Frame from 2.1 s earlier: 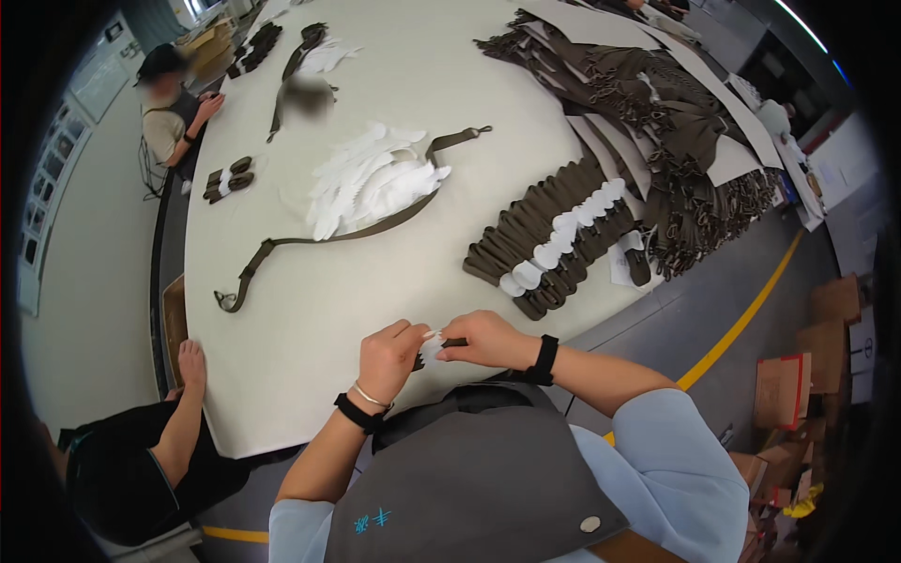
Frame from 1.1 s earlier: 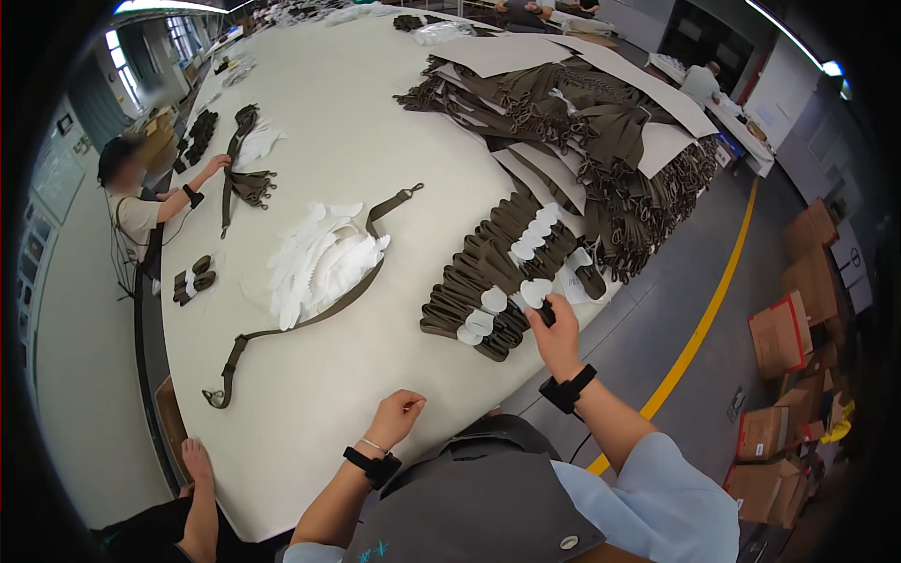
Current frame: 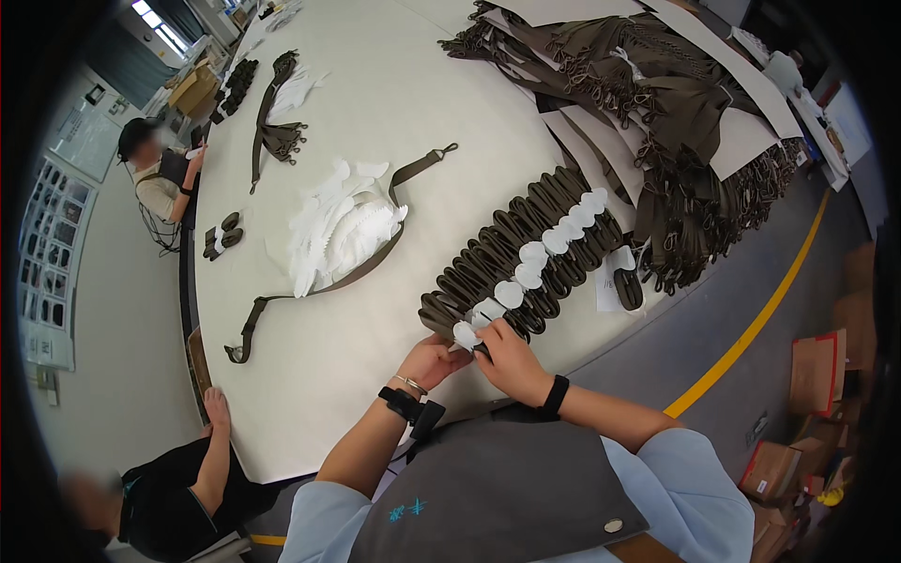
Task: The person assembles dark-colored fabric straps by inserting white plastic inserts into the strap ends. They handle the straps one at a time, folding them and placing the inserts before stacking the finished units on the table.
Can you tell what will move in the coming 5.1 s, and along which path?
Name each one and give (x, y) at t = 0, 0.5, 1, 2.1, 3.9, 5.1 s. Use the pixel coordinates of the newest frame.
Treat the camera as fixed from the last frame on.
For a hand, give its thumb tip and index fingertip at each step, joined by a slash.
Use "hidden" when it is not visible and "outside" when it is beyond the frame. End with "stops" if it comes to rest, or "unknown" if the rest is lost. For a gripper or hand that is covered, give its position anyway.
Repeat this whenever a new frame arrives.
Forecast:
long dark strap with metal hooks and buckle: (345, 280) (345, 280) (333, 283) (340, 278) (325, 392) (327, 425)
left hand: (453, 345)/(463, 331) (464, 345)/(460, 346) (280, 313)/(267, 298) (276, 373)/(252, 337) (287, 465)/(291, 452) (292, 461)/(300, 470)
right hand: (479, 355)/(479, 335) (488, 351)/(488, 343) (284, 436)/(254, 435) (401, 192)/(402, 193) (313, 459)/(275, 429) (319, 450)/(298, 424)

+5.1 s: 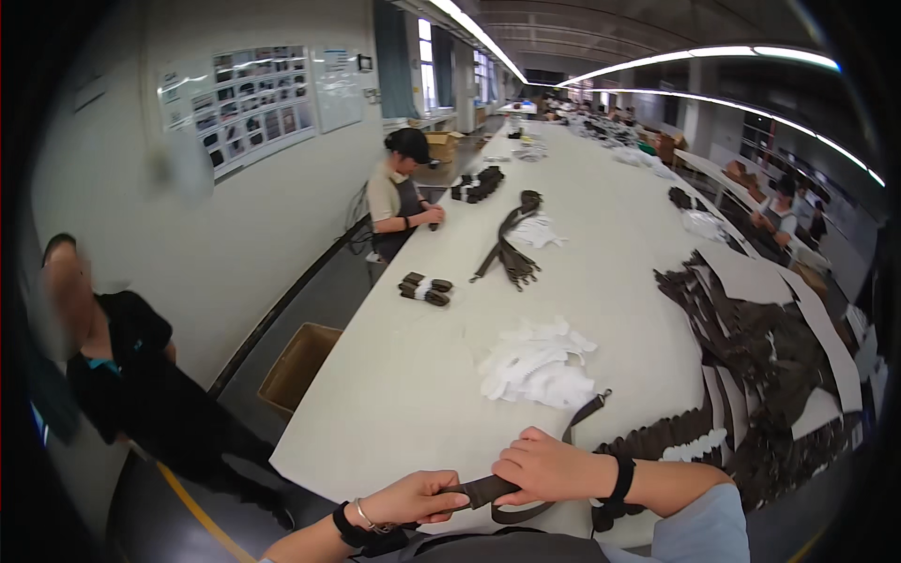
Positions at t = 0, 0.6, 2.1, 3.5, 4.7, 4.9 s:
long dark strap with metal hooks and buckle: (489, 491) (518, 495) (520, 478) (524, 474) (469, 512) (468, 515)
left hand: (470, 497)/(456, 508) (465, 509)/(471, 513) (502, 484)/(509, 500) (468, 467)/(469, 469) (222, 553)/(212, 535) (346, 523)/(355, 505)
right hand: (502, 502)/(506, 474) (553, 501)/(533, 464) (529, 504)/(519, 457) (541, 458)/(503, 446) (467, 498)/(443, 498) (472, 504)/(444, 500)

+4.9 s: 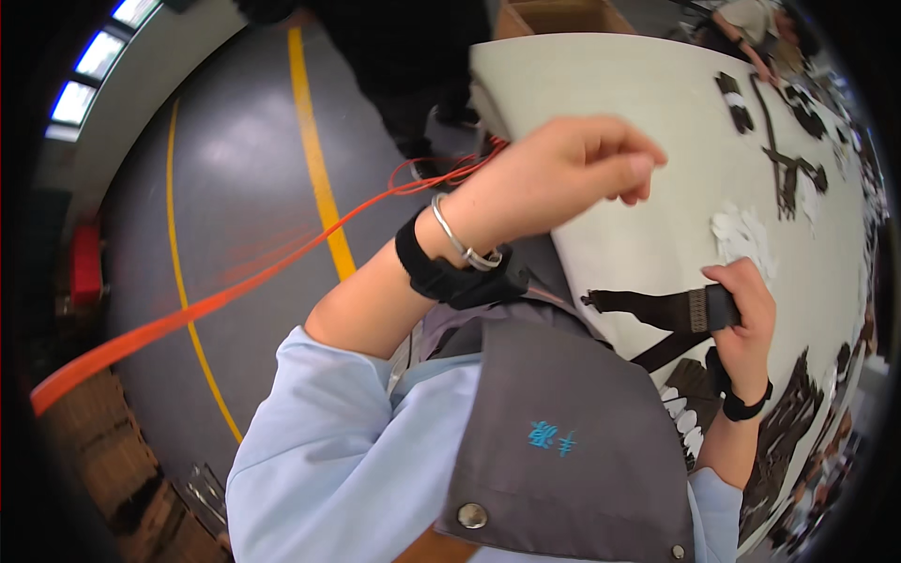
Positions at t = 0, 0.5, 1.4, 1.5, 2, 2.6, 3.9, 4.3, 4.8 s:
long dark strap with metal hooks and buckle: (698, 310) (737, 324) (736, 345) (729, 349) (704, 313) (661, 295) (657, 286) (686, 293) (747, 298)
left hand: (649, 169)/(658, 164) (741, 318)/(721, 334) (782, 279)/(763, 285) unknown
right hand: (708, 303)/(709, 272) (740, 330)/(757, 305) (742, 351)/(757, 326) (748, 355)/(760, 331) (725, 307)/(723, 281) (682, 283)/(670, 258) (673, 270)/(665, 250) (688, 286)/(692, 268) (751, 307)/(729, 266)

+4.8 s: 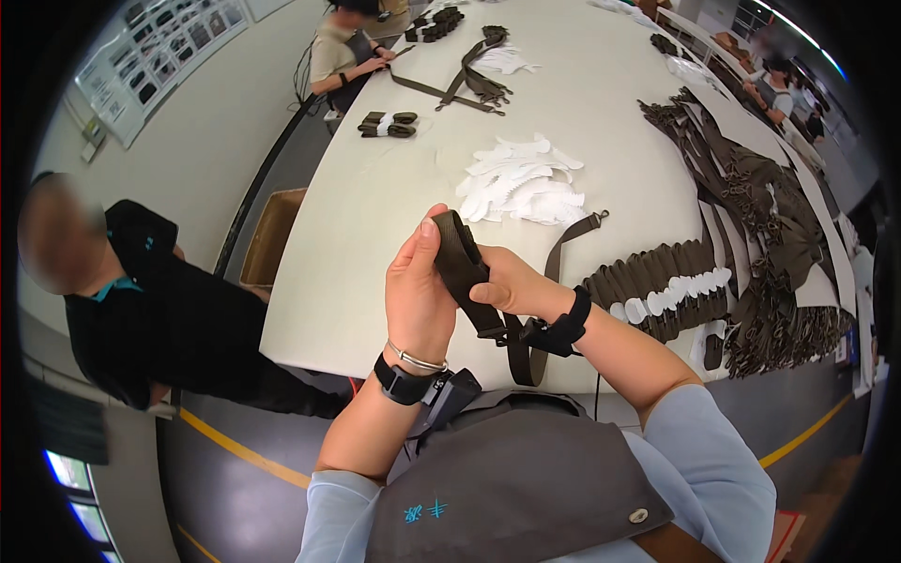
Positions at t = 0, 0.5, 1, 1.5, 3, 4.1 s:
long dark strap with metal hooks and buckle: (469, 277) (513, 231) (521, 231) (501, 238) (414, 381) (409, 399)
left hand: (422, 224)/(446, 213) (501, 196)/(519, 206) (424, 157)/(431, 162) (309, 373)/(323, 374) (395, 407)/(406, 400) (362, 392)/(377, 381)
right hand: (460, 292)/(448, 275) (494, 265)/(499, 264) (505, 251)/(510, 259) (487, 256)/(492, 256) (414, 395)/(420, 393) (430, 423)/(435, 422)

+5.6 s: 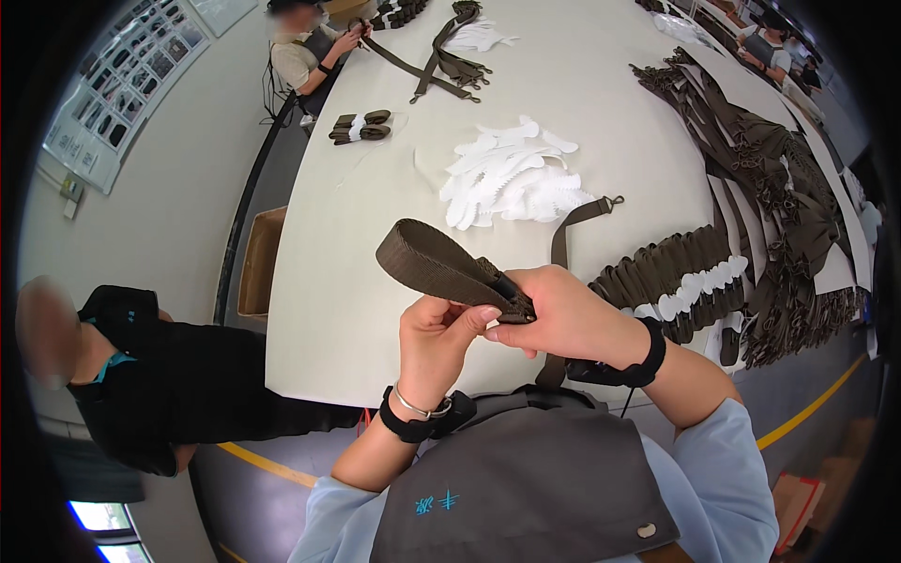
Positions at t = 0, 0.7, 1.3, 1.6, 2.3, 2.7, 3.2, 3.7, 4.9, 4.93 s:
long dark strap with metal hooks and buckle: (474, 281) (475, 296) (490, 303) (489, 320) (598, 177) (605, 159) (632, 107) (499, 307) (514, 362) (513, 363)
left hand: (490, 308)/(486, 299) (454, 305)/(449, 265) (407, 284)/(440, 259) (399, 274)/(442, 262) (560, 310)/(576, 298) (568, 278)/(580, 282) (578, 235)/(585, 265) (479, 253)/(531, 328) (535, 350)/(533, 374) (534, 348)/(533, 371)
right hand: (491, 332)/(500, 323) (495, 338)/(516, 331) (494, 334)/(511, 335) (493, 353)/(514, 355) (585, 190)/(552, 241) (598, 149)/(558, 193) (609, 100)/(591, 165) (556, 290)/(566, 248) (567, 321)/(568, 311) (565, 318)/(566, 309)

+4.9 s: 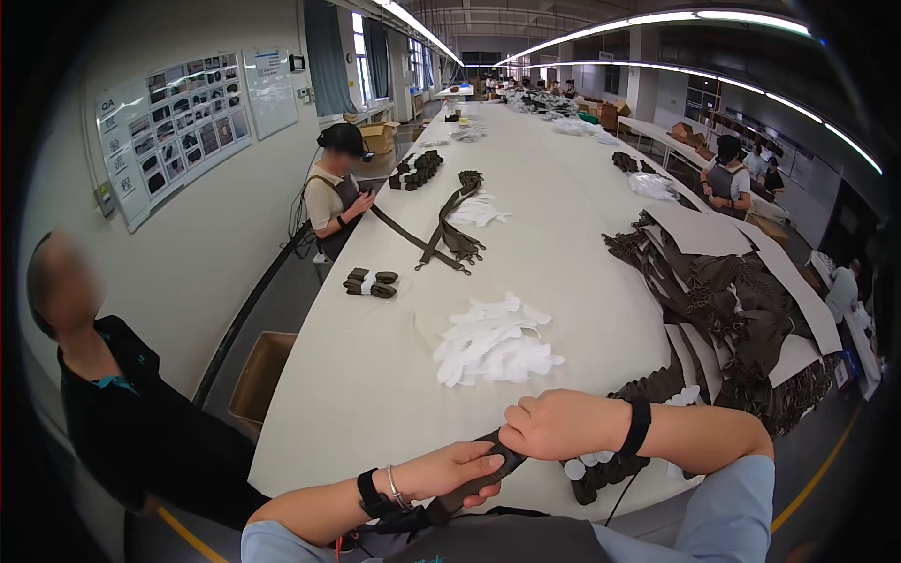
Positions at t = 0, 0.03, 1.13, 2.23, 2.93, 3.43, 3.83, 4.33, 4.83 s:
long dark strap with metal hooks and buckle: (486, 467) (485, 468) (501, 396) (554, 340) (509, 377) (504, 326) (507, 325) (548, 314) (562, 322)
left hand: (502, 456)/(501, 477) (501, 454)/(500, 476) (496, 373)/(494, 344) (521, 401)/(523, 408) (506, 364)/(500, 377) (510, 274)/(518, 267) (514, 257)/(521, 251) (517, 385)/(515, 395) (481, 443)/(477, 424)
right hand: (527, 439)/(528, 431) (526, 437)/(526, 430) (494, 409)/(482, 415) (524, 357)/(513, 368) (492, 421)/(488, 419) (492, 382)/(486, 313) (485, 364)/(476, 347) (521, 327)/(515, 321) (538, 339)/(544, 337)

